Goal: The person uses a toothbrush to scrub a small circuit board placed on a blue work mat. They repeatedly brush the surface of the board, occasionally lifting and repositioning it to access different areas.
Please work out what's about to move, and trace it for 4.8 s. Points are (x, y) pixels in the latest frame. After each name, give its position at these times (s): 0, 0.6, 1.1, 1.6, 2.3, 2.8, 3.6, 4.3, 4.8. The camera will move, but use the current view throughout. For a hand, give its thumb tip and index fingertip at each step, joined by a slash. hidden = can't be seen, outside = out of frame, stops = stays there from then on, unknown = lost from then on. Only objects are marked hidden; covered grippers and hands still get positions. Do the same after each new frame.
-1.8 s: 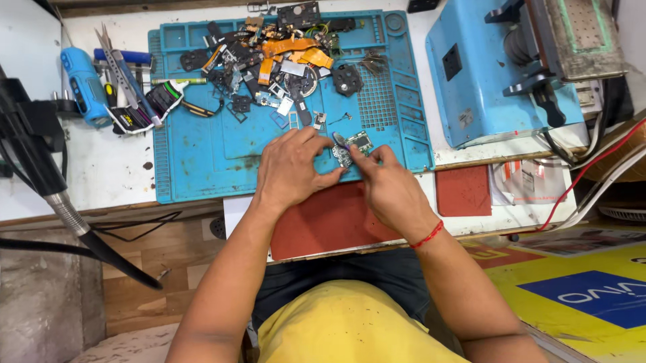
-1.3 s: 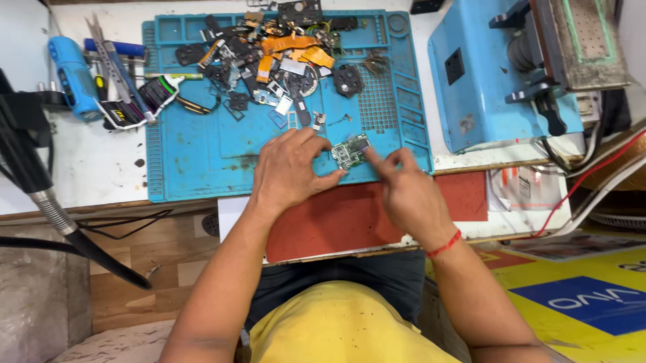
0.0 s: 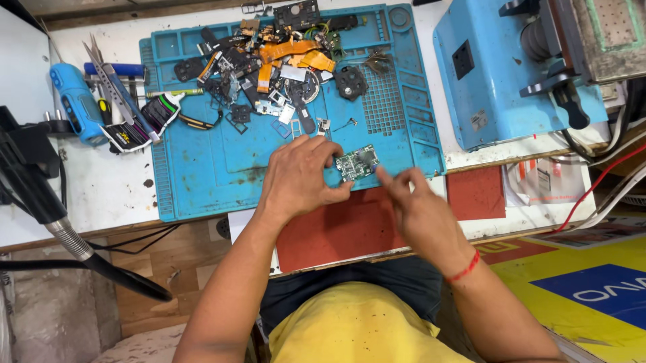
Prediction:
purple toothbrush: (371, 164) (374, 152) (372, 149) (378, 154) (374, 161) (367, 175) (374, 149) (347, 165) (376, 159)
right hand: (391, 210)/(381, 178) (394, 186)/(382, 159) (390, 188)/(376, 159) (405, 188)/(386, 160) (397, 194)/(382, 169) (391, 207)/(374, 180) (395, 186)/(376, 159) (378, 196)/(359, 172) (394, 195)/(383, 165)

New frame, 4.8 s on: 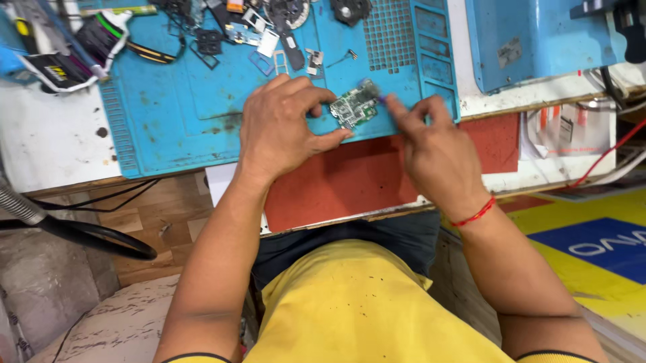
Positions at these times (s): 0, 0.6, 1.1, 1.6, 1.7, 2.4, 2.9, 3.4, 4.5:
purple toothbrush: (376, 96) (373, 94) (367, 100) (366, 104) (359, 110) (369, 85) (358, 101) (379, 106) (349, 127)
left hand: (345, 136)/(330, 106) (348, 129)/(329, 104) (346, 131)/(328, 105) (347, 129)/(327, 102) (346, 128)/(327, 101) outside/(559, 326) outside (422, 250)/(432, 201) (341, 140)/(326, 107)
right hand: (398, 140)/(385, 104) (395, 137)/(382, 102) (387, 141)/(376, 106) (389, 141)/(373, 107) (384, 144)/(368, 116) (400, 127)/(378, 93) (390, 141)/(365, 106) (391, 138)/(382, 98) (374, 160)/(359, 127)

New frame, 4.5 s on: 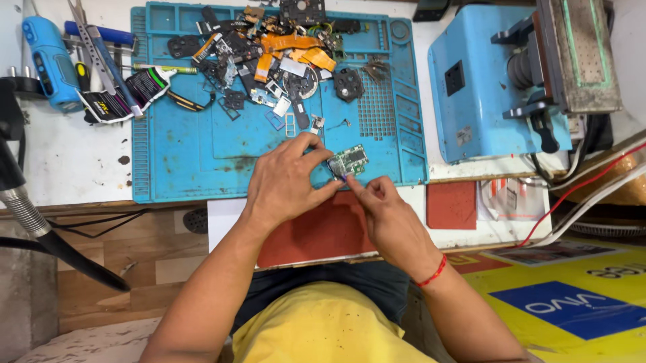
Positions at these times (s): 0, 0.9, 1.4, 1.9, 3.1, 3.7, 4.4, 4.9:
purple toothbrush: (342, 174) (347, 167) (344, 166) (344, 173) (340, 180) (336, 158) (342, 169) (332, 168)
small green circuit board: (348, 162) (337, 160) (337, 160) (337, 160) (345, 162) (331, 152) (339, 154) (335, 157)
left hand: (337, 184)/(327, 156) (360, 188)/(349, 151) outside outside (334, 185)/(322, 157) (326, 182)/(310, 155) stops

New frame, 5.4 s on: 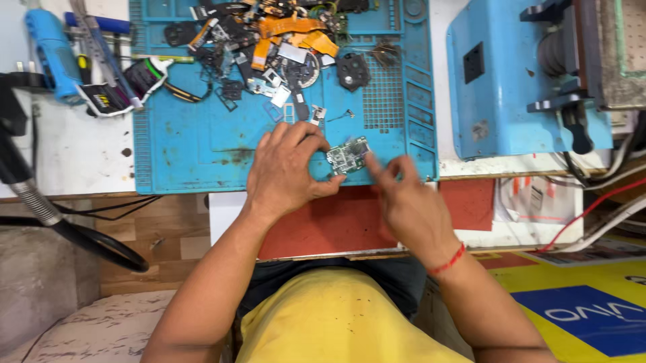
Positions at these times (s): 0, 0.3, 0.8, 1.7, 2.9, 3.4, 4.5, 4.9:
purple toothbrush: (363, 150) (369, 147) (363, 146) (350, 163) (346, 158) (340, 166) (347, 140) (347, 153)
small green circuit board: (348, 155) (347, 156) (345, 159) (347, 154) (346, 150) (344, 151) (333, 145) (339, 147)
left hand: (335, 181)/(321, 153) (337, 181)/(321, 152) (335, 180)/(324, 151) (333, 179)/(322, 151) (333, 173)/(324, 145) (330, 174)/(322, 146) (323, 176)/(321, 161) (324, 178)/(324, 163)
right hand: (382, 194)/(367, 160) (388, 185)/(375, 153) (387, 187)/(368, 155) (363, 190)/(353, 160) (379, 194)/(355, 159) (375, 190)/(351, 159) (369, 179)/(354, 144) (369, 189)/(353, 159)

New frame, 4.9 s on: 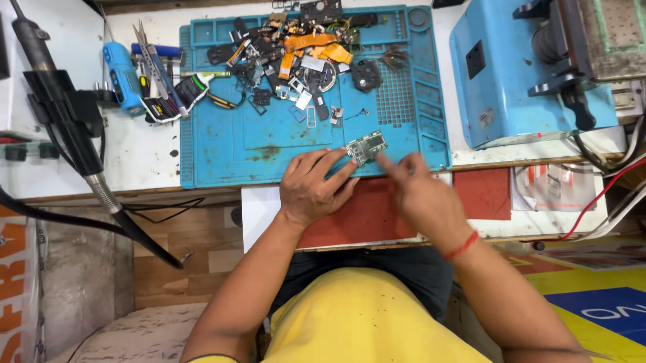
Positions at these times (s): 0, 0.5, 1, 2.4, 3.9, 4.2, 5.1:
purple toothbrush: (372, 152) (384, 133) (379, 150) (387, 145) (370, 160) stops
small green circuit board: (365, 147) (369, 147) (370, 146) (378, 142) (375, 149) (373, 149) (375, 143)
left hand: (352, 176)/(352, 161) (359, 176)/(358, 163) (358, 175)/(358, 163) (369, 163)/(358, 139) (365, 169)/(353, 140) (364, 170)/(349, 140) (362, 174)/(351, 146)
right hand: (395, 186)/(379, 158) (404, 173)/(389, 140) (401, 186)/(386, 152) (418, 183)/(397, 149) (404, 183)/(376, 154) (401, 182)/(378, 159) (398, 186)/(382, 160)

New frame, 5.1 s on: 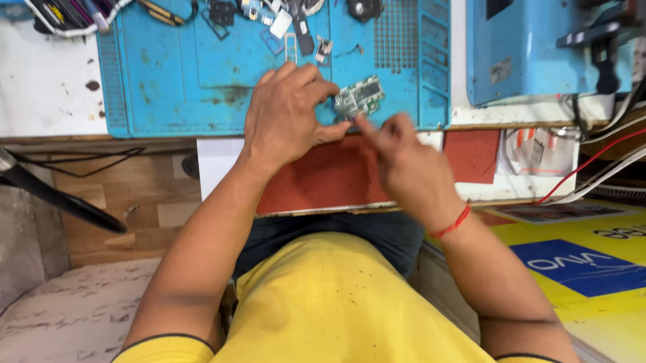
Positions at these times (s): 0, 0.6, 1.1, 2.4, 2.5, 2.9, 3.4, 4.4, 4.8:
purple toothbrush: (352, 115) (359, 107) (333, 99) (346, 115) (374, 95) (349, 116) (360, 107) (372, 105) (347, 121)
right hand: (382, 150)/(365, 119) (386, 140)/(365, 113) (356, 147)/(343, 105) (370, 144)/(356, 114) (399, 131)/(378, 95) (381, 149)/(358, 112) (385, 144)/(367, 110) (389, 145)/(377, 110) (381, 153)/(361, 125)

